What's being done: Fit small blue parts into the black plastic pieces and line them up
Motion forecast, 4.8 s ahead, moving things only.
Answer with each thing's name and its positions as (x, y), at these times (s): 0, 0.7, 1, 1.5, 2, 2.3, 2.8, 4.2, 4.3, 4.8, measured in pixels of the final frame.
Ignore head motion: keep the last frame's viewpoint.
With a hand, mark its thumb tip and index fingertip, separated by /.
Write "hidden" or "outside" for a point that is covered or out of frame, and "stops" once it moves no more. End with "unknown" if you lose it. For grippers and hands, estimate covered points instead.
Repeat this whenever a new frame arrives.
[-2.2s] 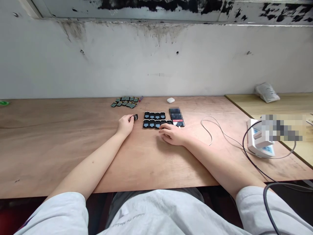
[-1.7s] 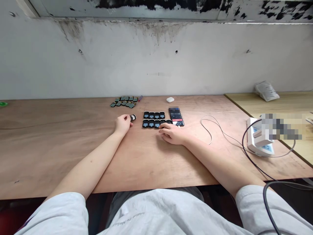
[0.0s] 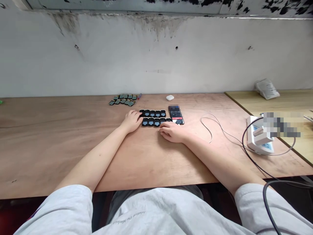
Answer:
black plastic piece: (169, 120) (168, 122) (168, 122) (163, 129) (158, 138) (157, 138) (160, 133) (140, 122) (140, 123) (145, 123)
left hand: (142, 118)/(142, 114) (146, 122)/(146, 113) (146, 122)/(145, 113) (144, 120)/(145, 112) (156, 140)/(158, 134) (158, 144)/(158, 137) (156, 136)/(159, 135) (141, 123)/(142, 123) (142, 122)/(142, 123) (149, 126)/(148, 121)
right hand: (162, 133)/(160, 133) (164, 125)/(164, 124) (163, 125)/(166, 124) (163, 126)/(166, 130) (161, 137)/(161, 138) (161, 139)/(160, 137) (161, 135)/(160, 133) (162, 133)/(161, 134) (162, 133)/(161, 134) (165, 124)/(164, 121)

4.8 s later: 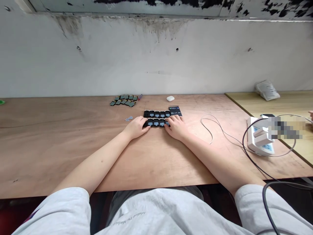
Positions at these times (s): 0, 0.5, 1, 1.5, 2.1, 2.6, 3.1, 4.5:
black plastic piece: (168, 114) (167, 113) (168, 116) (168, 120) (158, 137) (157, 137) (148, 119) (139, 113)
left hand: (149, 126)/(148, 121) (148, 124)/(148, 122) (146, 123)/(147, 121) (145, 123)/(147, 119) (158, 142)/(158, 137) (160, 141)/(159, 138) (144, 119)/(147, 117) (139, 114)/(139, 115)
right hand: (165, 124)/(164, 121) (161, 125)/(162, 117) (163, 125)/(165, 121) (164, 123)/(168, 127) (160, 140)/(159, 137) (160, 137)/(160, 137) (164, 131)/(161, 130) (163, 132)/(161, 132)

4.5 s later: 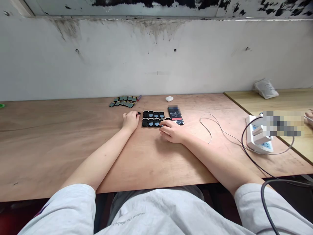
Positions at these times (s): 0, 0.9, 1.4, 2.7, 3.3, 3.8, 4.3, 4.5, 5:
black plastic piece: (138, 114) (144, 113) stops
black plastic piece: (168, 119) (168, 121) (167, 122) (158, 135) (144, 114) (134, 115) (141, 122) (142, 123) (146, 123)
left hand: (139, 115)/(139, 116) (143, 117)/(144, 115) (145, 119)/(146, 114) (156, 138)/(159, 134) (139, 116)/(141, 114) (130, 114)/(131, 114) (140, 124)/(142, 124) (144, 124)/(143, 125) (147, 125)/(148, 123)
right hand: (162, 132)/(160, 133) (165, 126)/(162, 124) (164, 124)/(168, 125) (161, 137)/(159, 137) (163, 132)/(158, 128) (163, 132)/(160, 132) (163, 133)/(160, 133) (163, 131)/(161, 132) (163, 124)/(164, 119)

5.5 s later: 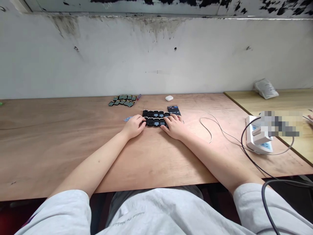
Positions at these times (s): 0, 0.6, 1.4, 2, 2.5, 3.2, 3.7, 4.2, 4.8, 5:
black plastic piece: (167, 114) (167, 119) (153, 136) (151, 122) (134, 114) (133, 114) (135, 116) (140, 114) (143, 113) (144, 114)
left hand: (145, 123)/(146, 122) (145, 123)/(146, 122) (154, 143)/(157, 136) (146, 124)/(148, 123) (130, 113)/(131, 114) (127, 112)/(130, 113) (138, 116)/(136, 116) (140, 118)/(140, 114) (144, 119)/(144, 116) (144, 119)/(144, 116)
right hand: (161, 125)/(163, 119) (163, 124)/(166, 125) (159, 138)/(156, 135) (162, 130)/(158, 126) (162, 131)/(158, 128) (162, 132)/(158, 129) (162, 132)/(159, 130) (162, 131)/(159, 131) (161, 132)/(159, 132) (163, 126)/(162, 124)

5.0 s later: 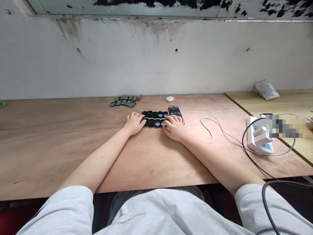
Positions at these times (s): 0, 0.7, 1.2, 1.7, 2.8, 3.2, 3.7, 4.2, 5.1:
black plastic piece: (169, 120) (168, 122) (165, 128) (161, 135) (149, 121) (135, 115) (133, 112) (135, 113) (142, 122)
left hand: (145, 120)/(145, 117) (144, 119)/(145, 116) (144, 119)/(144, 116) (151, 130)/(155, 124) (145, 123)/(147, 119) (131, 114)/(133, 118) (130, 112)/(132, 112) (130, 112)/(133, 114) (146, 124)/(142, 124)
right hand: (164, 126)/(163, 125) (164, 125)/(167, 126) (163, 128)/(166, 132) (160, 140)/(158, 137) (162, 134)/(155, 125) (161, 136)/(156, 131) (161, 137)/(158, 134) (161, 137)/(159, 134) (161, 135)/(158, 132)

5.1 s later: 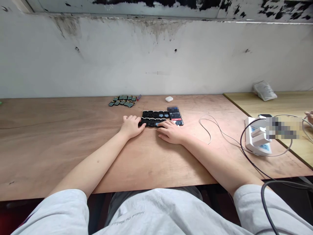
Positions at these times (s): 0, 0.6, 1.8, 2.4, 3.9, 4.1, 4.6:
black plastic piece: (166, 115) (166, 115) (166, 113) (167, 117) (159, 136) (155, 139) (157, 134)
left hand: (145, 124)/(141, 124) (148, 126)/(143, 125) (135, 120)/(136, 118) (135, 121)/(136, 119) (141, 121)/(144, 119) (147, 127)/(150, 125) (154, 138)/(157, 133)
right hand: (160, 135)/(157, 132) (161, 131)/(159, 126) (159, 127)/(162, 118) (162, 128)/(163, 123) (159, 138)/(158, 139) (161, 139)/(156, 139) (160, 136)/(158, 135)

